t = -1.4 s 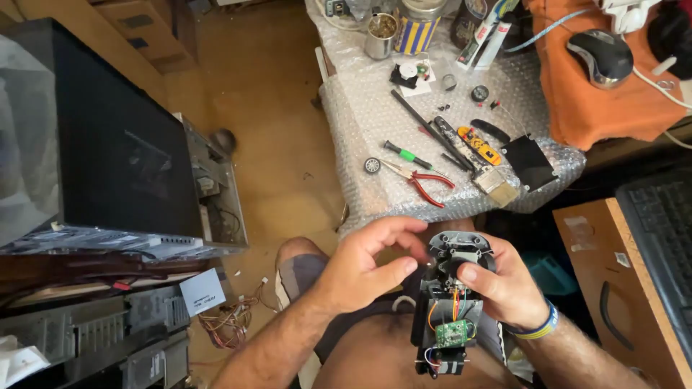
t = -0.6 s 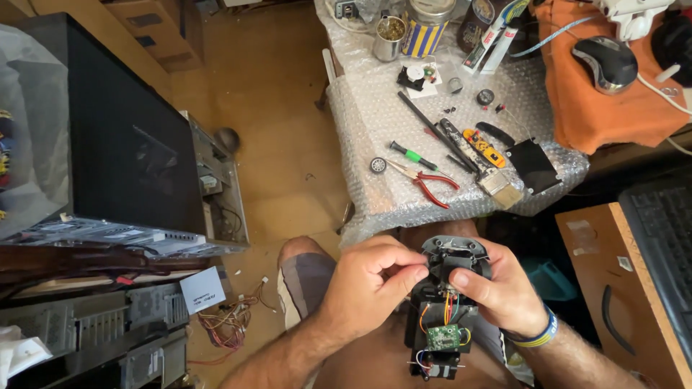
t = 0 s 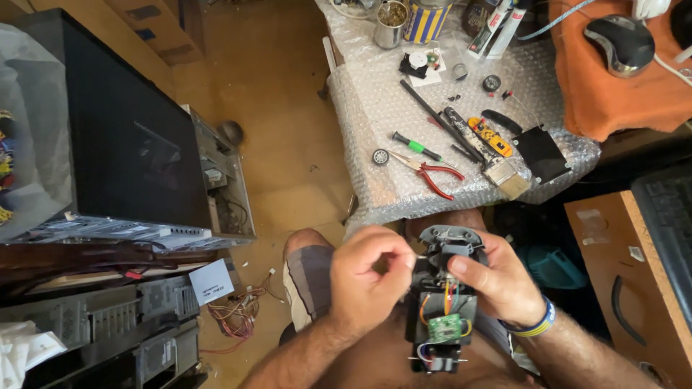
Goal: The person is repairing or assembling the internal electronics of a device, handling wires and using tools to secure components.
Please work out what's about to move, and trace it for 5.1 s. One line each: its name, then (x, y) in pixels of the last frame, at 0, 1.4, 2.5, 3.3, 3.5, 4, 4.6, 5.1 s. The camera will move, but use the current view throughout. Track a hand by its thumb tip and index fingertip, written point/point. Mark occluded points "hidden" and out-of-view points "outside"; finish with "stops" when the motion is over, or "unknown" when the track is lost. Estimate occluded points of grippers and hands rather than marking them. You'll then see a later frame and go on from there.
black toy car chassis with circuit board: (444, 299) (461, 288) (459, 292) (407, 326) (383, 286) (337, 242) (326, 225) (326, 229)
small toy car wheel: (381, 157) (376, 150) (375, 126) stops
small toy car wheel: (480, 257) (499, 249) (495, 252) (432, 284) hidden hidden hidden hidden
left hand: (407, 252)/(411, 262) (375, 164)/(381, 140) (397, 195)/(400, 185) (413, 303)/(412, 275) (385, 256)/(386, 240) (362, 219)/(343, 187) (344, 187)/(331, 160) (342, 192)/(333, 167)
right hand: (452, 263)/(440, 250) (474, 252)/(455, 233) (472, 254)/(452, 242) (437, 303)/(429, 288) (409, 269)/(401, 241) (355, 214)/(357, 190) (350, 184)/(355, 183) (344, 197)/(355, 182)

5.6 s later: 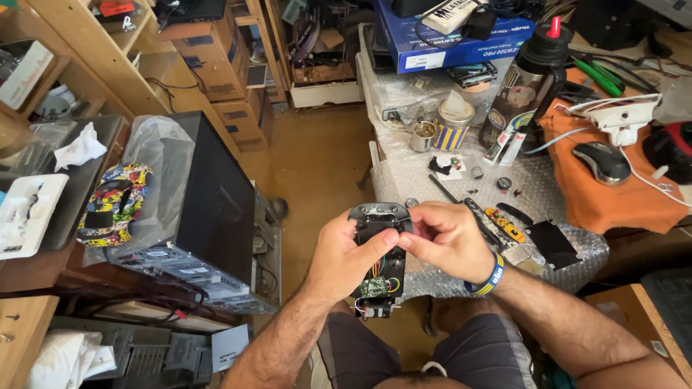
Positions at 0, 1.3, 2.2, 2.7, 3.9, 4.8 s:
black toy car chassis with circuit board: (379, 260) (373, 273) (384, 281) (383, 282) stops
left hand: (396, 233)/(392, 218) (394, 251)/(386, 241) (403, 259)/(403, 244) stops
right hand: (397, 237)/(403, 233) (395, 264)/(406, 248) (408, 268)/(424, 259) (408, 271)/(426, 262) stops

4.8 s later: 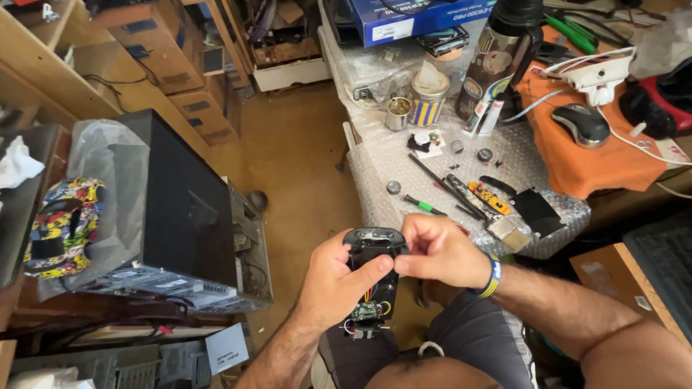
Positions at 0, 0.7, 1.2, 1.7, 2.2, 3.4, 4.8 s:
black toy car chassis with circuit board: (373, 283) (269, 270) (311, 281) (314, 279) (311, 284) (199, 333) (344, 268)
left hand: (389, 259)/(387, 242) (270, 240)/(274, 214) (312, 254)/(315, 234) (327, 252)/(317, 241) (324, 254)/(311, 251) (198, 309)/(190, 294) (335, 238)/(328, 229)
right hand: (395, 265)/(415, 254) (425, 206)/(433, 204) (401, 175)/(419, 164) (370, 206)/(367, 206) (337, 250)/(344, 244) (302, 143)/(321, 145) (435, 251)/(431, 253)

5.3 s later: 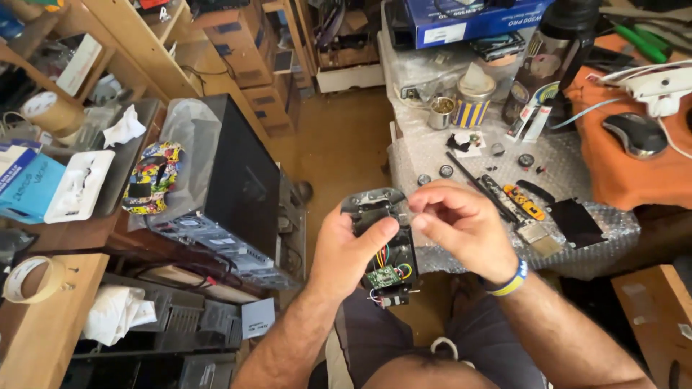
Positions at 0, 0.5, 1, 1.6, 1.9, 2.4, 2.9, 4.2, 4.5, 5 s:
black toy car chassis with circuit board: (384, 247) (379, 259) (342, 272) (345, 269) (342, 264) (357, 241) (370, 233) (384, 283) (389, 327) (367, 283)
left hand: (400, 224)/(389, 201) (393, 235)/(385, 210) (354, 252)/(345, 224) (349, 248)/(346, 226) (345, 242)/(343, 221) (361, 213)/(354, 199) (375, 202)/(364, 190) (390, 249)/(397, 226) (325, 334)/(405, 307) (368, 255)/(368, 232)
right hand: (412, 218)/(411, 211) (441, 200)/(442, 219) (450, 265)/(421, 235) (456, 242)/(468, 272) (438, 248)/(438, 266) (420, 265)/(410, 258) (412, 269)/(418, 271) (436, 303)/(442, 305) (446, 337)/(462, 344) (417, 298)/(420, 301)

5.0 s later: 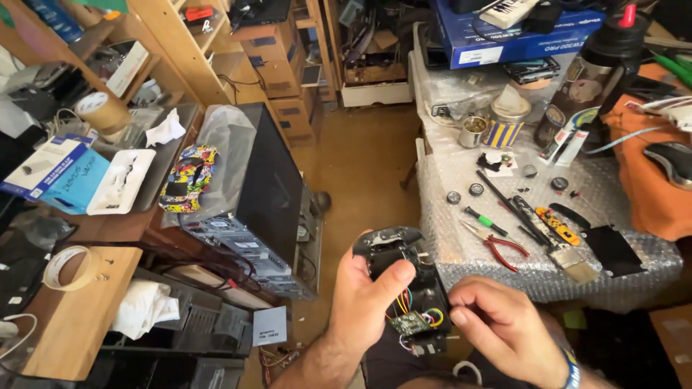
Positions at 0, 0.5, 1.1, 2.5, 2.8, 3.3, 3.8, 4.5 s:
black toy car chassis with circuit board: (405, 292) (412, 280) (418, 261) (407, 256) (384, 269) (398, 296) (406, 292) (405, 290)
left hand: (410, 264)/(406, 241) (416, 249)/(410, 233) (428, 232)/(417, 214) (404, 297)/(421, 238) (359, 297)/(395, 239) (377, 333)/(419, 264) (384, 326)/(415, 268) (378, 309)/(429, 273)
right hand: (455, 311)/(455, 315) (458, 301)/(460, 309) (453, 299)/(456, 298) (422, 346)/(434, 306) (476, 324)/(478, 297) (442, 351)/(438, 302) (442, 357)/(436, 301) (438, 355)/(433, 298)

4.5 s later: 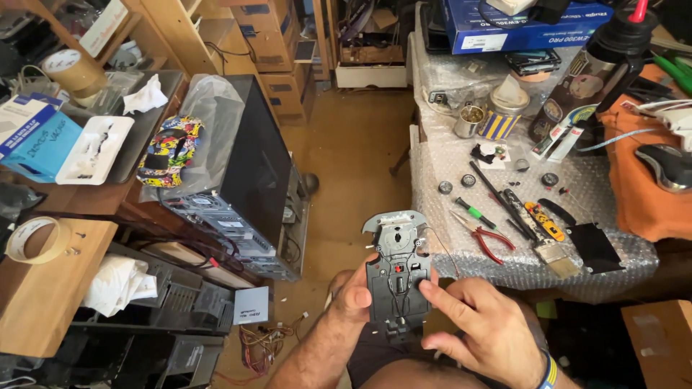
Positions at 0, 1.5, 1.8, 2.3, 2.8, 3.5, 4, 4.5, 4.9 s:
black toy car chassis with circuit board: (398, 279) (413, 289) (414, 289) (417, 291) (424, 295) (421, 296) (421, 297) (423, 300) (448, 324)
left hand: (371, 297)/(423, 263) (384, 302)/(438, 272) (385, 302)/(436, 272) (382, 292)/(446, 301) (399, 305)/(447, 292) (399, 304)/(449, 284) (400, 303)/(449, 290) (400, 312)/(452, 289) (408, 341)/(455, 296)
right hand: (427, 344)/(426, 288) (445, 323)/(443, 254) (447, 317)/(445, 251) (449, 267)/(449, 259) (454, 264)/(454, 261) (456, 262)/(460, 272) (457, 263)/(460, 273) (462, 270)/(461, 277) (484, 295)/(477, 301)

